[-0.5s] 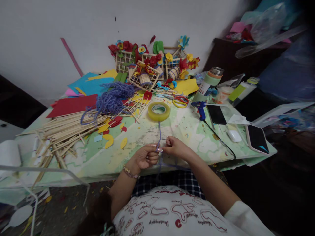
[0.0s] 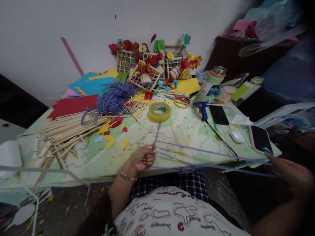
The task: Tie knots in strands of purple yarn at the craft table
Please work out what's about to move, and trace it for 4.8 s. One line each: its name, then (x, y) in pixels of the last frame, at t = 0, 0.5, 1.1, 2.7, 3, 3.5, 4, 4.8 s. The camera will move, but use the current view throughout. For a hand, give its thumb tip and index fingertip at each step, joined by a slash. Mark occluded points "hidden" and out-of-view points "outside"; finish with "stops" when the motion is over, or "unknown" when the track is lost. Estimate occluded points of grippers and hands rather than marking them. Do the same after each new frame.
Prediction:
purple yarn strands: (156, 146) (157, 148) (156, 145) (170, 138) (170, 140) (171, 143) (169, 145) (160, 144)
left hand: (156, 153)/(149, 151) (159, 154)/(150, 152) (159, 152)/(151, 148) (100, 151)/(95, 148) (166, 135)/(168, 136) (166, 147)/(169, 146) (171, 154)/(173, 151) (159, 154)/(157, 152)

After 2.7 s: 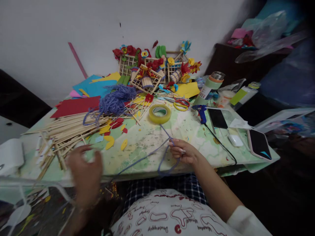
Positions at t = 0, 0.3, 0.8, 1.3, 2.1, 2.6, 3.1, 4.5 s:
purple yarn strands: (169, 140) (169, 141) (169, 145) (168, 146) (159, 146) (159, 147) (157, 145) (159, 148)
left hand: (101, 150)/(96, 147) (165, 136)/(167, 137) (165, 149)/(167, 148) (169, 155)/(171, 152) (158, 155)/(155, 154) (159, 156)/(157, 154) (159, 156)/(155, 153) (159, 159)/(155, 159)
right hand: (170, 143)/(176, 146) (168, 146)/(171, 148) (171, 151)/(175, 150) (169, 157)/(176, 154) unknown

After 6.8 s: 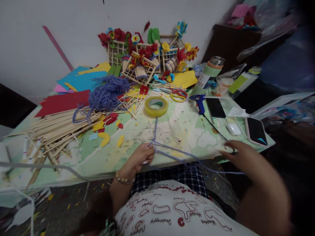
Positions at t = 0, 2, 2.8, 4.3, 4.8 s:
purple yarn strands: (155, 144) (164, 140) (165, 139) (160, 144) (160, 145)
left hand: (157, 153)/(150, 150) (111, 144)/(109, 141) (159, 138)/(155, 143) (166, 149)/(157, 150) (165, 149)/(157, 149)

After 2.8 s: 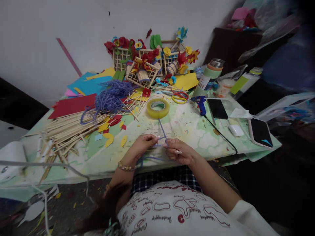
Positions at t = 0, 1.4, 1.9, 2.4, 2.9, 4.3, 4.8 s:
purple yarn strands: (165, 139) (161, 145) (161, 145) (159, 142) (160, 144) (162, 145) (157, 144)
left hand: (159, 138)/(156, 143) (166, 149)/(158, 150) (165, 149)/(158, 149) (165, 148)/(160, 149) (160, 150)/(157, 150) (157, 151)/(162, 148) (160, 152)/(152, 149)
right hand: (165, 146)/(172, 147) (245, 177)/(251, 183) unknown

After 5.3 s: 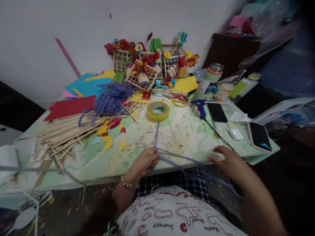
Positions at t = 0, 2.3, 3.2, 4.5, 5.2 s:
purple yarn strands: (157, 149) (167, 144) (164, 143) (161, 149) (161, 149)

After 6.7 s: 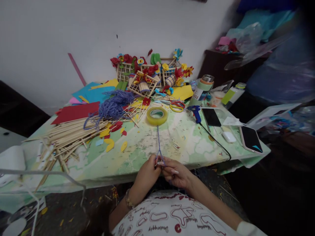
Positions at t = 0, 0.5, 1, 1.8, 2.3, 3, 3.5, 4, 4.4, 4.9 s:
purple yarn strands: (160, 153) (160, 150) (160, 150) (160, 152) (161, 152) (161, 153) (170, 147) (168, 150) (168, 150) (167, 153)
left hand: (160, 164)/(159, 164) (152, 160)/(149, 164) (148, 161)/(152, 161) (161, 164)/(152, 162) (156, 165)/(154, 166) (159, 165)/(155, 165) unknown
right hand: (162, 163)/(159, 161) (161, 163)/(170, 160) (160, 163)/(170, 159) (165, 163)/(170, 163) (174, 159)/(173, 164) (165, 163)/(167, 164) (176, 154)/(178, 156) (170, 159)/(175, 160) (170, 158)/(174, 160) (166, 160)/(173, 156)

